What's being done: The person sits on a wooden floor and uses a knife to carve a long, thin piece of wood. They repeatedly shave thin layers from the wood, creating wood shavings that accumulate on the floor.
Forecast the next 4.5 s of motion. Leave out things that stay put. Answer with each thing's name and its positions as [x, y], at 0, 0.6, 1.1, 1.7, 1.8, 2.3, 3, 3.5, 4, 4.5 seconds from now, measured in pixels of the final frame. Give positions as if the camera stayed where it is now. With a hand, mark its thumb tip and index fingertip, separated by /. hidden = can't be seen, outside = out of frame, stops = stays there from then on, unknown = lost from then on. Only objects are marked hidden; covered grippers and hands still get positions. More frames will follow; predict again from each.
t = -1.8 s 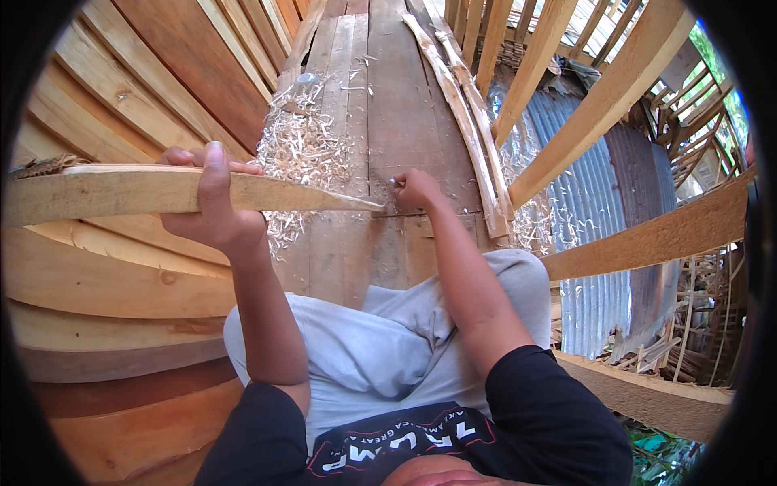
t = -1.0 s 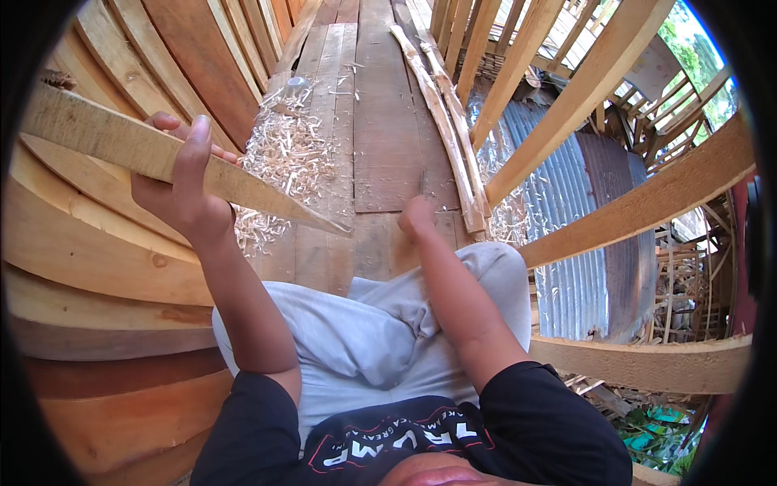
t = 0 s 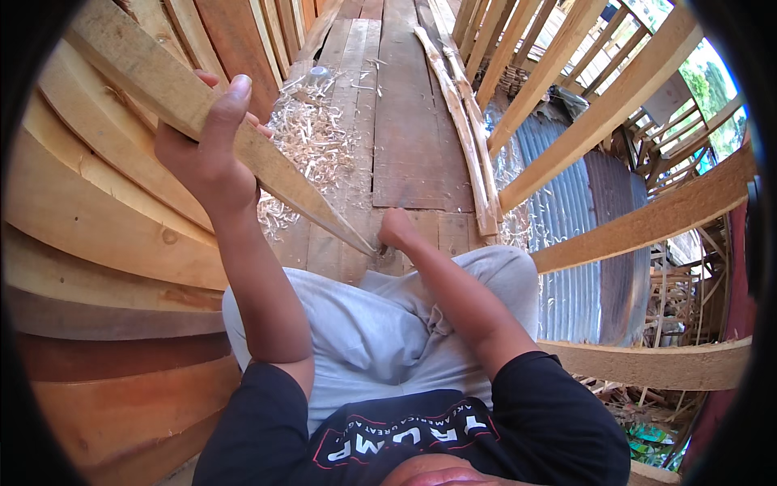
long tapered wooden stick: [225, 128] [228, 138] [230, 152] [229, 154] [233, 146] [238, 140] [238, 142] [232, 143] [223, 141] [220, 143]
left hand: [239, 82]/[221, 84] [233, 83]/[214, 72] [217, 86]/[209, 75] [222, 85]/[207, 75] [228, 84]/[212, 74] [247, 86]/[228, 77] [241, 91]/[223, 83] [234, 89]/[218, 82] [223, 89]/[208, 78] [220, 92]/[205, 82]
right hand: [385, 226]/[387, 224] [426, 201]/[426, 189] [409, 270]/[421, 261] [448, 177]/[442, 179] [429, 172]/[419, 173] [415, 188]/[410, 153] [427, 176]/[417, 145] [398, 201]/[397, 183] [358, 212]/[355, 189] [363, 203]/[362, 204]

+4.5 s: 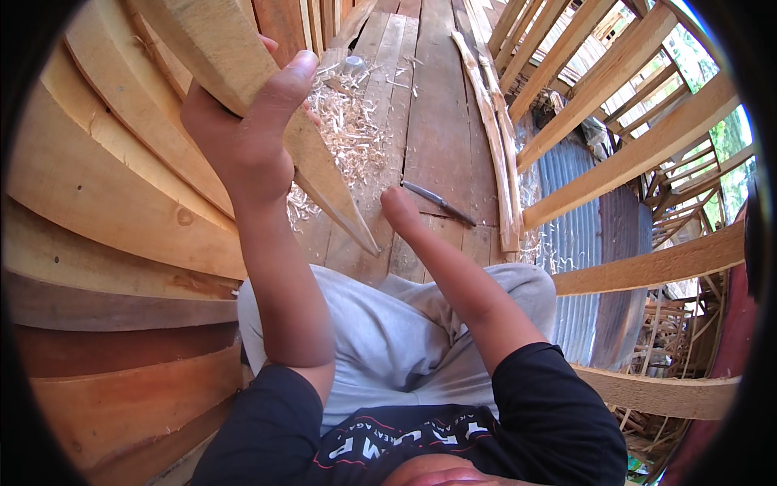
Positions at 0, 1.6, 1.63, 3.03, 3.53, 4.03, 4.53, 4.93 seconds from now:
long tapered wooden stick: [282, 119] [269, 112] [270, 113] [263, 112] [263, 111] [263, 115] [258, 117] [257, 117]
pile of wood shavings: [342, 131] [333, 128] [334, 129] [329, 125] [331, 125] [328, 128] stops
left hand: [296, 57]/[272, 43] [297, 65]/[275, 56] [297, 64]/[274, 56] [281, 60]/[263, 50] [285, 67]/[266, 59] [285, 66]/[267, 58] [277, 65]/[253, 54] [280, 76]/[265, 64]
right hand: [387, 203]/[385, 203] [349, 177]/[370, 159] [350, 182]/[370, 164] [339, 199]/[354, 167] [354, 169]/[371, 146] [353, 170]/[372, 148] [353, 157]/[375, 139] [350, 136]/[365, 120]

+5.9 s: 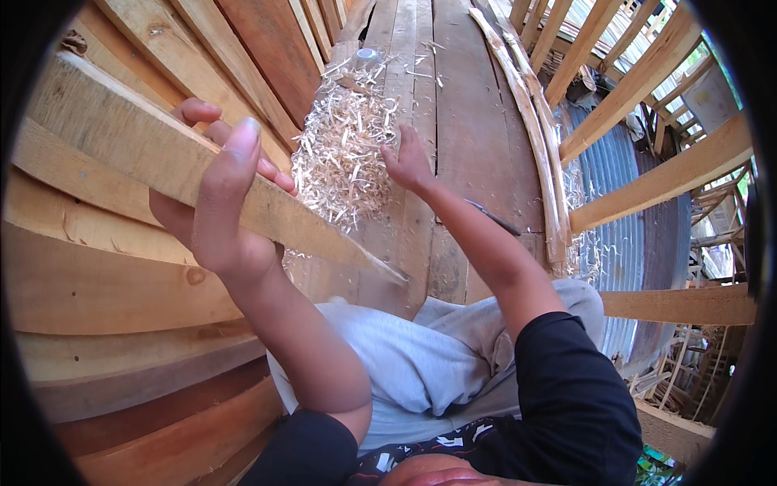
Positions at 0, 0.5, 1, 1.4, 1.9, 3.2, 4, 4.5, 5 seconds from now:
long tapered wooden stick: [231, 192] [235, 192] [235, 183] [240, 169] [225, 159] [237, 148] [249, 162] [272, 135] [266, 137]
pile of wood shavings: [344, 148] [343, 150] [344, 142] [371, 155] [364, 156] [356, 178] stops
left hand: [241, 138]/[241, 128] [237, 126]/[217, 98] [240, 125]/[222, 97] [245, 121]/[225, 110] [246, 119]/[226, 118] [264, 114]/[242, 106] [259, 112]/[237, 107] [263, 115]/[245, 101] [281, 100]/[257, 97]
right hand: [383, 150]/[403, 126] [359, 202]/[387, 171] [359, 173]/[391, 152] [347, 187]/[300, 235] [359, 208]/[324, 238] [382, 220]/[360, 221] [384, 200]/[342, 219] [384, 216]/[354, 237] [299, 223]/[333, 194]

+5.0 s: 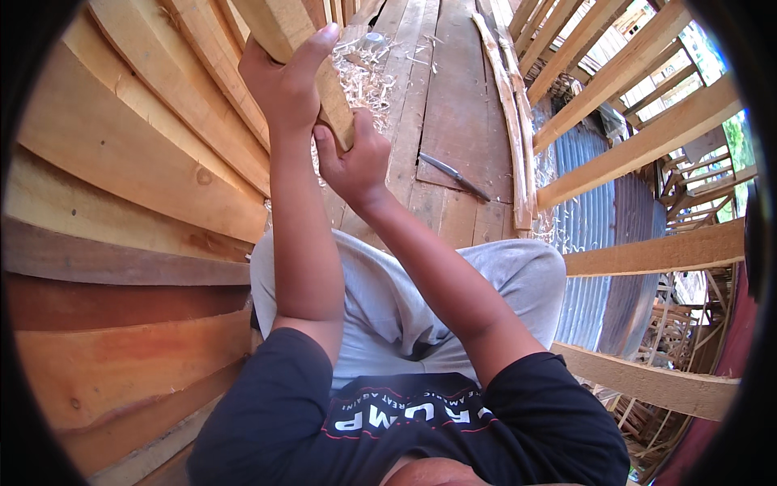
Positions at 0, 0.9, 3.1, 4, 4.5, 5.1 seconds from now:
long tapered wooden stick: [310, 55] [320, 73] [251, 43] [289, 65] [309, 61] [327, 77]
right hand: [312, 129]/[341, 115] [365, 207]/[374, 188] [358, 204]/[368, 196] [457, 170]/[436, 146] [493, 144]/[485, 103] [483, 138]/[477, 97]

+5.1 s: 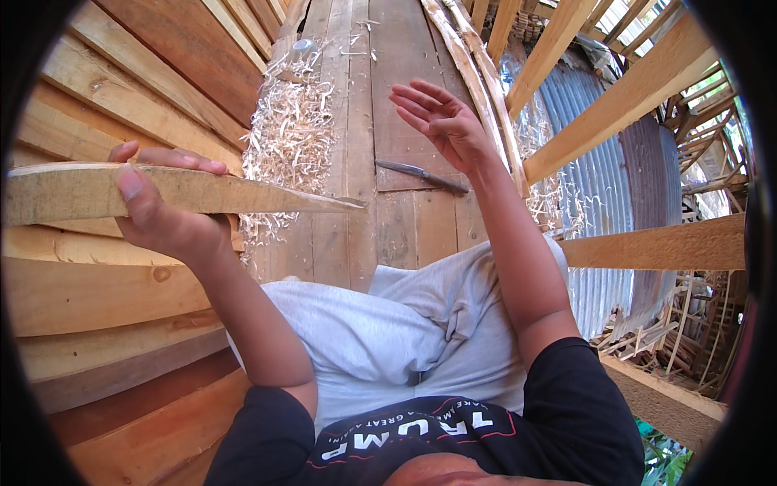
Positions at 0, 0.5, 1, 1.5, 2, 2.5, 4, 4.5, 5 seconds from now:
long tapered wooden stick: [176, 191] [172, 187] [180, 182] [194, 172] [194, 161] [186, 155] [259, 80] [166, 95] [161, 109]
knife with dark handle: [422, 174] [420, 172] [405, 158] [360, 152] [355, 157] [365, 159] [365, 148] [360, 156] [357, 155]
left hand: [121, 171]/[133, 141] [131, 163]/[133, 146] [154, 158]/[153, 136] [181, 148]/[179, 127] [182, 135]/[195, 120] [156, 124]/[162, 126] unknown
right hand: [431, 133]/[411, 84] [440, 174]/[440, 168] [421, 172]/[425, 172] [368, 164]/[375, 165] [355, 172]/[364, 179] [344, 164]/[361, 175] [353, 159]/[361, 155] [343, 171]/[356, 162] [342, 172]/[354, 162]

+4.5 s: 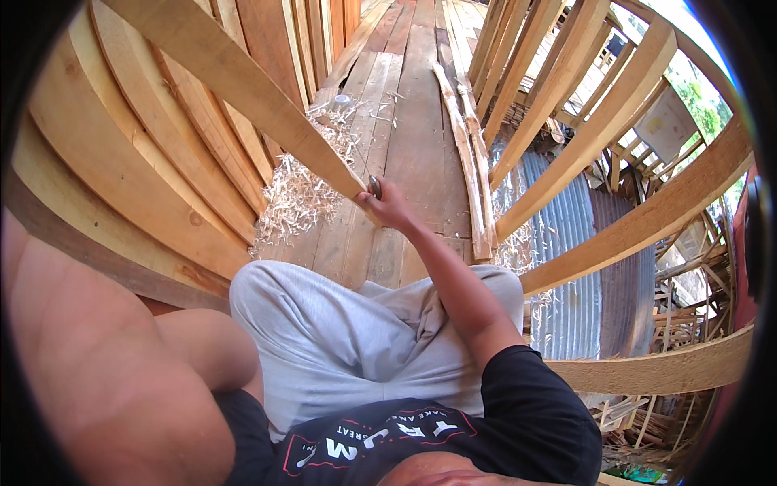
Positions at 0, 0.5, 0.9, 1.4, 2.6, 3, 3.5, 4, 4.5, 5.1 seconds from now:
long tapered wooden stick: [249, 91] [244, 99] [266, 115] [280, 122] hidden hidden [288, 128] stops
knife with dark handle: [375, 187] [373, 185] [371, 176] [373, 198] [377, 204] [377, 204] [376, 204] [376, 201] [370, 202] [369, 195]
right hand: [359, 197]/[368, 194] [358, 196]/[368, 193] [368, 196]/[375, 195] [379, 204]/[382, 214] [373, 215]/[374, 228] [373, 222]/[375, 235] [373, 217]/[374, 230] [377, 210]/[377, 224] stops

